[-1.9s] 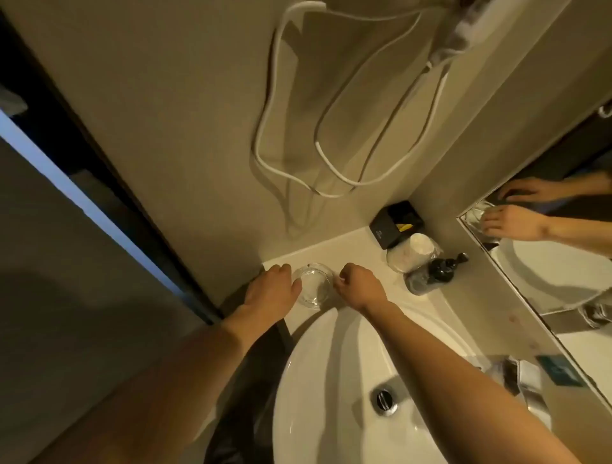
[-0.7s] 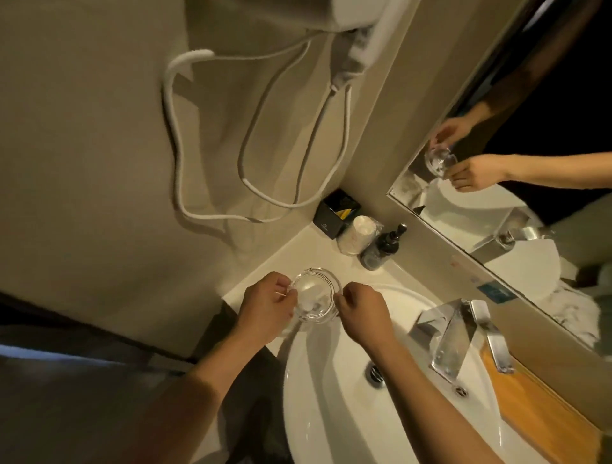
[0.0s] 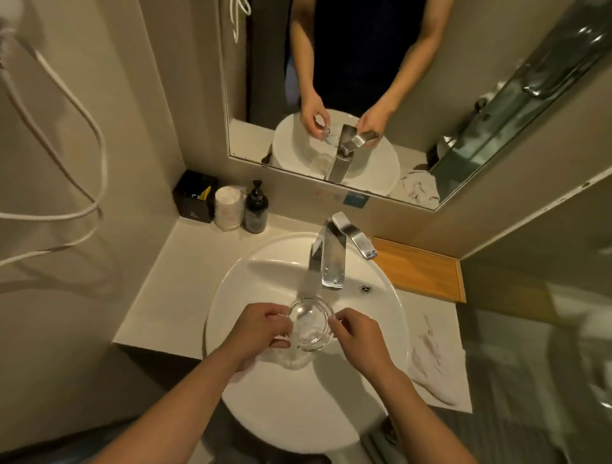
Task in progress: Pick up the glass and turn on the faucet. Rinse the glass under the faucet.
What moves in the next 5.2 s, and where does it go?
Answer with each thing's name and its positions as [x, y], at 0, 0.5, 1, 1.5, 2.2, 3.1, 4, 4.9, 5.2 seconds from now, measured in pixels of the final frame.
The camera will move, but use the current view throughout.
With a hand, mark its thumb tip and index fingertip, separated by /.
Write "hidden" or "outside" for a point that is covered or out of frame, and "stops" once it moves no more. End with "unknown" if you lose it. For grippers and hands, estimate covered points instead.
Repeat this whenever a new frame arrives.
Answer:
clear round glass dish: [310, 323] [318, 321] [321, 312] stops
chrome faucet lever: [354, 236] [353, 234] [349, 223] stops
left hand: [293, 331]/[292, 317] [300, 327]/[302, 317] [305, 318]/[306, 310] [296, 322]/[300, 311] [298, 298]/[304, 295] [300, 300]/[305, 295] [292, 308]/[299, 298] [308, 299]/[302, 297] [307, 299]/[301, 298]
right hand: [331, 318]/[333, 330] [359, 263]/[366, 251] [358, 233]/[362, 232] [336, 309]/[340, 304] [335, 301]/[331, 299] [335, 299]/[328, 294] [331, 300]/[327, 295] [333, 301]/[333, 299] [331, 300]/[332, 297]

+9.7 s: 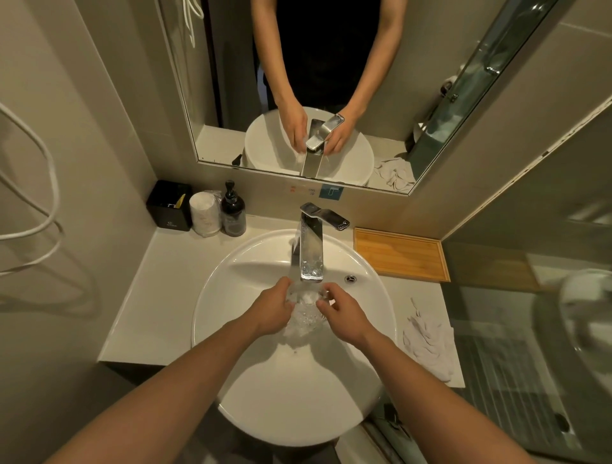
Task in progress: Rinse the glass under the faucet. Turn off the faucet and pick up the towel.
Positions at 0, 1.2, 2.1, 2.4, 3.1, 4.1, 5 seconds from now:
left hand: [291, 299]/[291, 288] [293, 320]/[300, 274] [302, 309]/[294, 287] [299, 306]/[291, 288] [307, 307]/[293, 290] [302, 302]/[297, 303] [286, 310]/[279, 313]
right hand: [319, 300]/[317, 291] [314, 297]/[313, 293] [306, 318]/[308, 291] [307, 310]/[308, 283] [310, 306]/[304, 283] [318, 297]/[311, 280] [338, 295]/[341, 271]

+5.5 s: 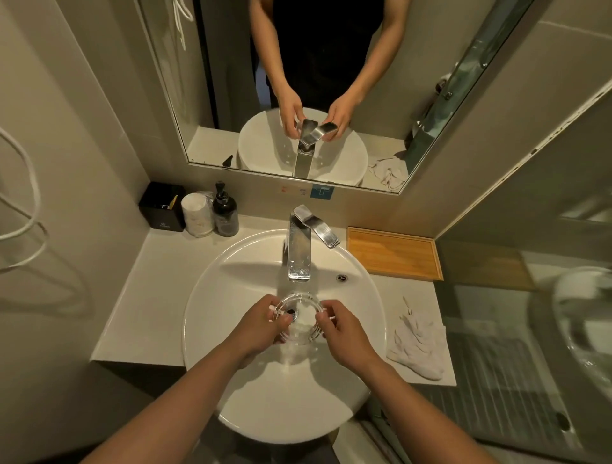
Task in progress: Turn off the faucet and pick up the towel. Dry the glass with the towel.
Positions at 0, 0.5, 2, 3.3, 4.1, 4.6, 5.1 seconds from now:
clear round glass dish: [299, 319] [317, 326] [392, 317] [398, 303] [408, 308] [408, 305] [410, 298]
small white towel: [418, 344] [418, 344] [413, 340] [411, 302] [416, 305] [412, 300] [415, 293]
left hand: [289, 317]/[286, 315] [309, 326]/[305, 319] [380, 314]/[378, 307] [389, 302]/[382, 292] [400, 298]/[398, 289] [402, 291]/[398, 282] [392, 284]/[399, 280]
right hand: [318, 313]/[316, 312] [335, 323]/[333, 322] [416, 349]/[415, 324] [416, 310]/[398, 303] [408, 307]/[410, 280] [414, 301]/[414, 281] [408, 297]/[420, 265]

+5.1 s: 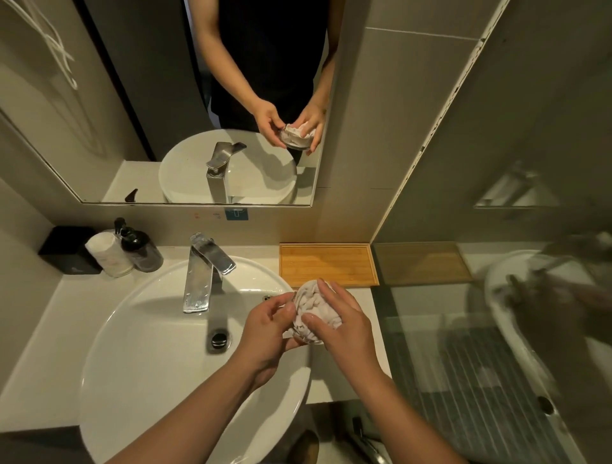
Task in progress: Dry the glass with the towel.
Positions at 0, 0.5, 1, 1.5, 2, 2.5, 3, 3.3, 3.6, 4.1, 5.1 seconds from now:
clear round glass dish: [311, 316] [309, 310] [310, 309] [315, 305] [316, 308] [318, 301] [317, 300] [317, 299] [315, 301] [320, 287] [339, 296]
small white towel: [316, 309] [313, 303] [315, 303] [321, 299] [322, 301] [323, 296] [322, 296] [324, 296] [318, 296] [331, 284] [351, 281]
left hand: [292, 303]/[302, 298] [293, 292]/[305, 293] [294, 291]/[307, 298] [299, 295]/[307, 302] [301, 311]/[313, 309] [300, 290]/[309, 294] [300, 298]/[305, 301] [307, 307]/[315, 306] [296, 295]/[300, 300] [313, 305]/[304, 272] [331, 306]/[328, 302]
right hand: [305, 315]/[318, 279] [302, 314]/[314, 271] [306, 314]/[317, 273] [311, 309]/[329, 270] [312, 308]/[334, 274] [313, 304]/[327, 266] [313, 306]/[324, 266] [315, 302]/[338, 271] [310, 305]/[322, 266] [329, 282]/[346, 261] [369, 261]/[360, 268]

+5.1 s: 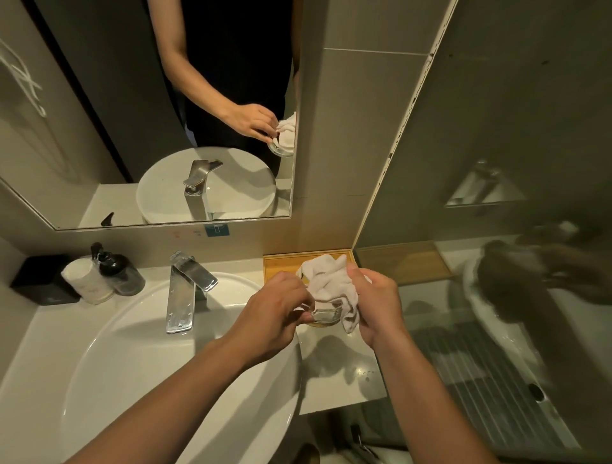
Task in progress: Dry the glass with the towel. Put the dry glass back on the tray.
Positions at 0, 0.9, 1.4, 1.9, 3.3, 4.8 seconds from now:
clear round glass dish: [321, 302] [314, 301] [329, 298] [341, 293] [348, 271] [304, 290]
small white towel: [332, 287] [325, 285] [335, 298] [343, 290] [348, 275] [337, 341]
left hand: [313, 313]/[310, 310] [310, 301]/[308, 308] [321, 301]/[333, 300] [346, 291]/[344, 298] [340, 287]/[342, 291] [301, 293]/[298, 299]
right hand: [348, 266]/[339, 274] [334, 279]/[331, 252] [350, 260]/[339, 258] [361, 257]/[341, 257] [376, 252]/[336, 240] [324, 351]/[330, 324]

